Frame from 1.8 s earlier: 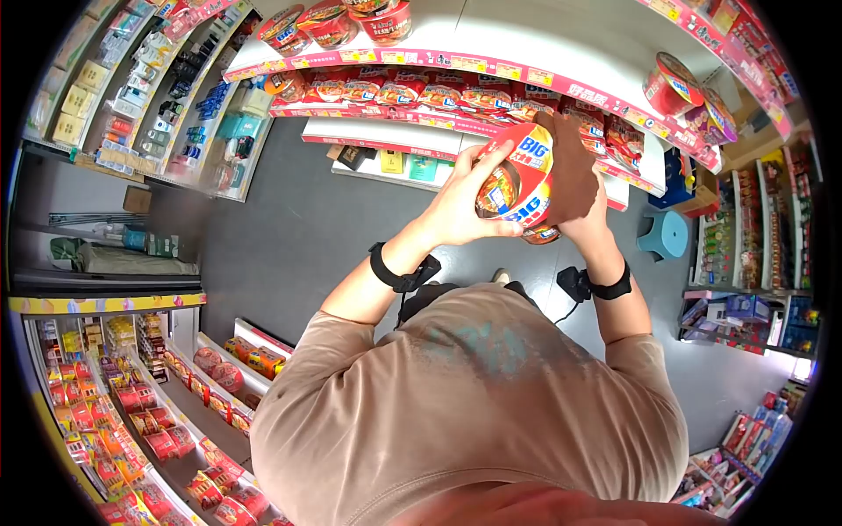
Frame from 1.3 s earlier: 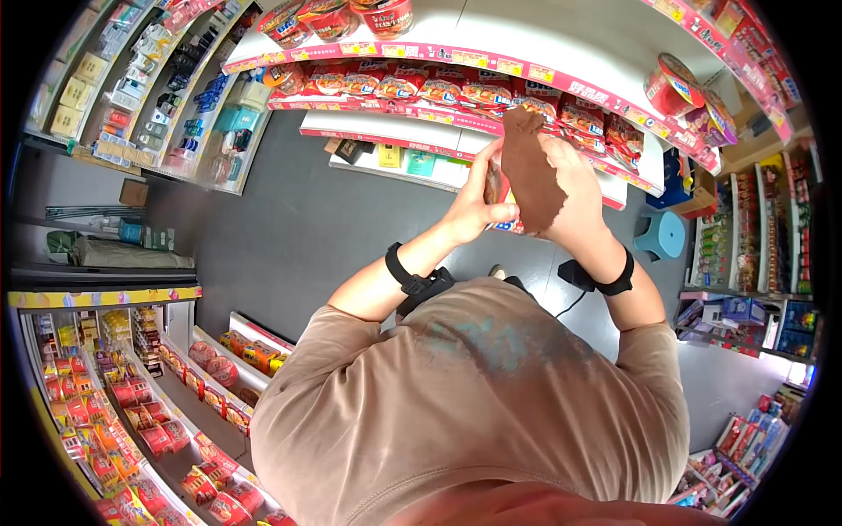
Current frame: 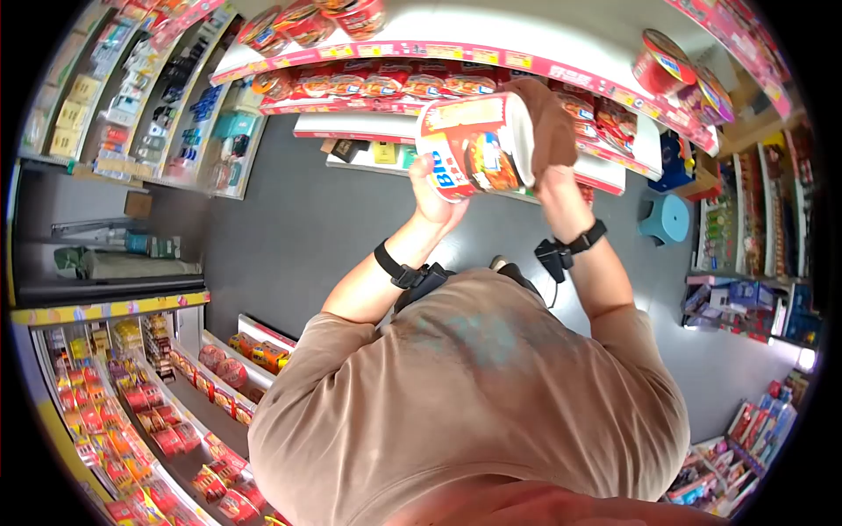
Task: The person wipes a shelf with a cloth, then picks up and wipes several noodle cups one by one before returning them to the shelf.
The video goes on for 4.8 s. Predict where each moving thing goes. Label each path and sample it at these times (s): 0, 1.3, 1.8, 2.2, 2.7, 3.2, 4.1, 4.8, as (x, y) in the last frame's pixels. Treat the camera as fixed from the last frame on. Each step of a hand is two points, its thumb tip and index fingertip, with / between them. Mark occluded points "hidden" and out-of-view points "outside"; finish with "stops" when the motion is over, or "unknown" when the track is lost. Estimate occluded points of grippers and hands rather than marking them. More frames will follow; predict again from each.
brown cloth: (547, 128) (484, 178) (492, 163) (476, 154) (503, 159) (604, 195) (666, 314) (654, 141)
red BIG noodle cup: (474, 146) (304, 111) (264, 18) (281, 7) (293, 11) stops
red BIG noodle cup: (663, 63) (663, 63) (663, 63) (663, 63) (663, 63) (663, 63) (665, 65) (601, 180)
left hand: (423, 153)/(456, 120) (311, 129)/(271, 100) (263, 18)/(244, 8) (273, 13)/outside (283, 7)/outside (491, 42)/(494, 26) (688, 85)/(662, 31) (631, 231)/(618, 136)
right hand: (549, 100)/(517, 85) (478, 160)/(469, 159) (501, 128)/(491, 141) (476, 134)/(475, 140) (477, 166)/(500, 149) (586, 193)/(596, 181) (687, 308)/(676, 302) (661, 180)/(670, 134)

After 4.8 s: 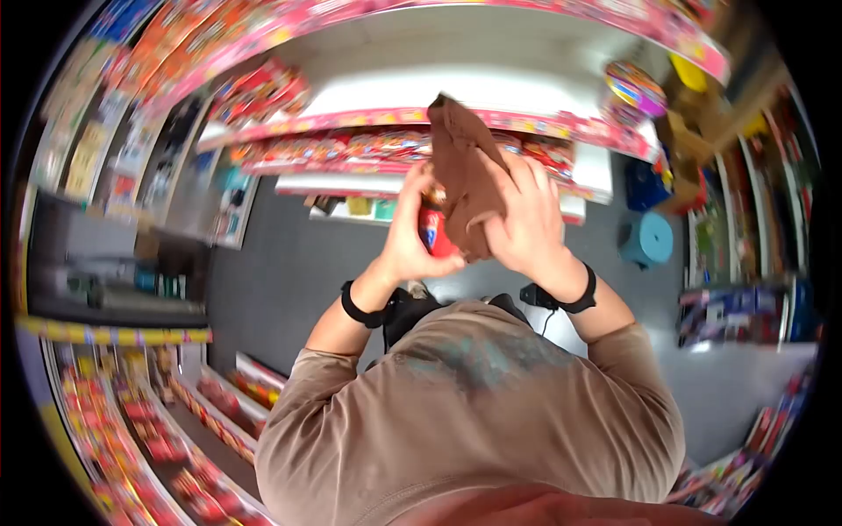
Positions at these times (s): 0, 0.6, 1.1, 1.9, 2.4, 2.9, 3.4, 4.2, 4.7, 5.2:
brown cloth: (463, 171) (345, 230) (329, 267) (278, 291) (291, 271) (358, 231) (360, 197) (377, 206) (384, 203) (391, 201)
red BIG noodle cup: (439, 221) (364, 277) (299, 288) (294, 292) (318, 294) (335, 246) (344, 235) (341, 255) (350, 240) (358, 231)
left hand: (464, 267)/(437, 176) (347, 320)/(320, 246) (262, 298)/(256, 259) (288, 334)/(253, 264) (315, 323)/(288, 254) (328, 289)/(286, 230) (313, 274)/(329, 223) (291, 279)/(311, 202) (316, 262)/(313, 211) (306, 234)/(324, 204)
right hand: (485, 209)/(484, 156) (332, 236)/(326, 233) (313, 270)/(318, 246) (294, 324)/(271, 280) (303, 299)/(280, 256) (350, 240)/(353, 229) (349, 186)/(336, 186) (354, 213)/(353, 207) (363, 183)/(350, 188) (365, 181)/(353, 185)

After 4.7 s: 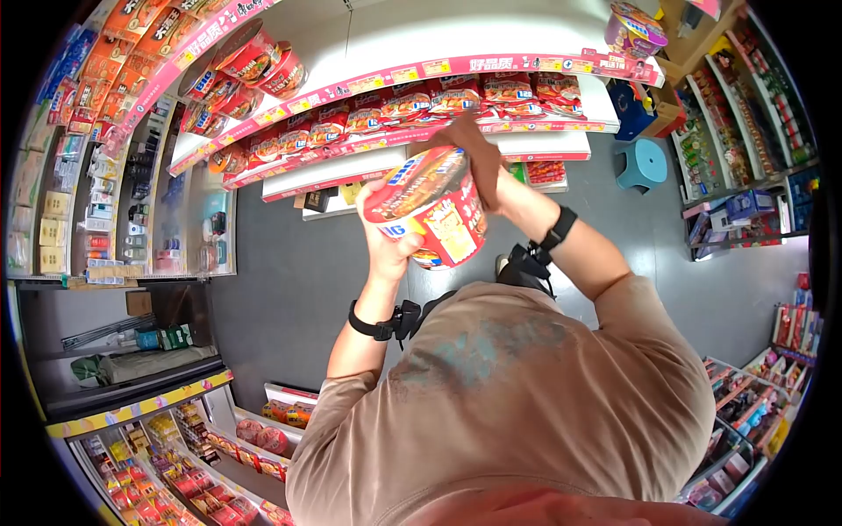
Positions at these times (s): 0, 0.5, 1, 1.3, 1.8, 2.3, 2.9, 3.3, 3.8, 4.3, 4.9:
brown cloth: (474, 151) (473, 150) (483, 165) (487, 148) (500, 125) (473, 111) (435, 170) (439, 169) (465, 203) (441, 207) (471, 208)
red BIG noodle cup: (429, 206) (429, 196) (429, 165) (443, 165) (465, 164) (441, 148) (359, 147) (154, 166) (147, 134) (162, 117) (181, 109)
left hand: (417, 236)/(377, 181) (384, 208)/(383, 172) (369, 168)/(373, 145) (426, 181)/(379, 149) (493, 199)/(387, 168) (486, 171)/(387, 180) (404, 170)/(324, 174) (186, 158)/(154, 178) (169, 129)/(142, 136) (171, 115)/(151, 111) (176, 118)/(152, 118)
right hand: (447, 130)/(421, 143) (441, 131)/(417, 141) (464, 131)/(440, 131) (466, 159)/(465, 141) (482, 100)/(441, 123) (462, 108)/(428, 129) (409, 137)/(385, 159) (441, 132)/(426, 138) (479, 171)/(458, 173) (448, 173)/(437, 183) (479, 181)/(464, 184)

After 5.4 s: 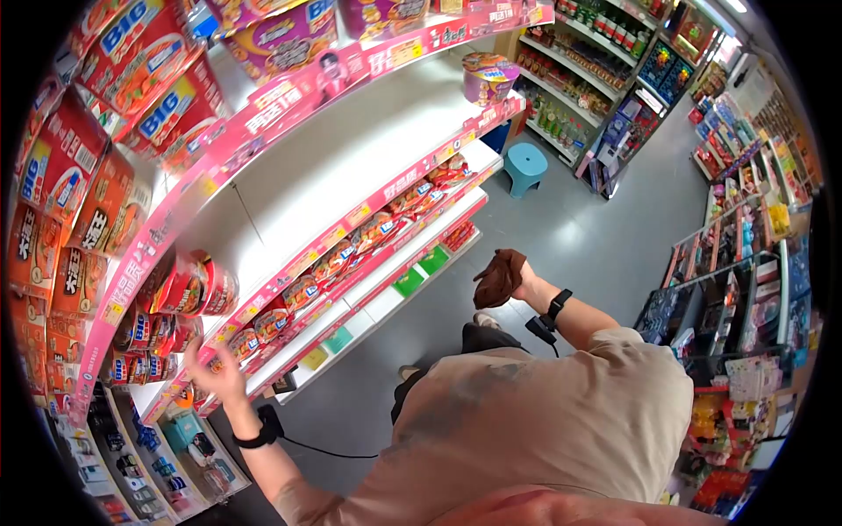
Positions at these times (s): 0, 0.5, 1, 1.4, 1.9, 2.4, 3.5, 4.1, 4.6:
brown cloth: (499, 279) (579, 235) (626, 261) (640, 230) (611, 168) (525, 277) (512, 502) (508, 496) (501, 484)
purple BIG noodle cup: (489, 79) (489, 79) (489, 74) (481, 72) (561, 211) (533, 324) (506, 492) (525, 498) (478, 508)
left hand: (214, 344)/(194, 340) (466, 120)/(434, 75) (509, 89)/(476, 66) (502, 79)/(468, 62) (571, 209)/(522, 183) (549, 344)/(500, 319) (535, 497)/(482, 508) (551, 509)/(494, 518) (510, 517)/(463, 520)
right hand: (498, 249)/(491, 258) (581, 216)/(574, 217) (634, 243)/(627, 243) (643, 211)/(637, 213) (610, 159)/(591, 147) (527, 283)/(508, 278) (517, 509)/(487, 501) (520, 501)/(489, 501) (496, 496)/(476, 488)

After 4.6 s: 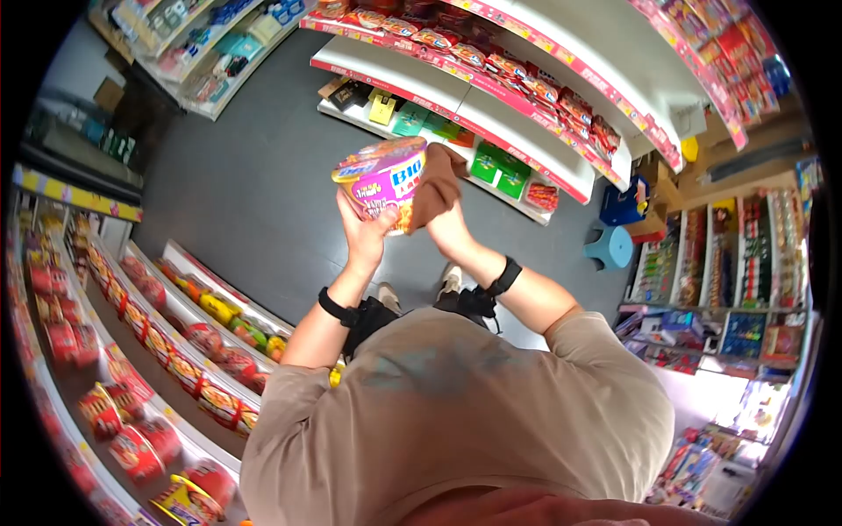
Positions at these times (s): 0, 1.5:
brown cloth: (437, 184) (470, 175)
purple BIG noodle cup: (383, 184) (418, 149)
left hand: (394, 209)/(360, 175) (445, 187)/(404, 148)
right hand: (422, 179)/(421, 161) (457, 161)/(426, 153)

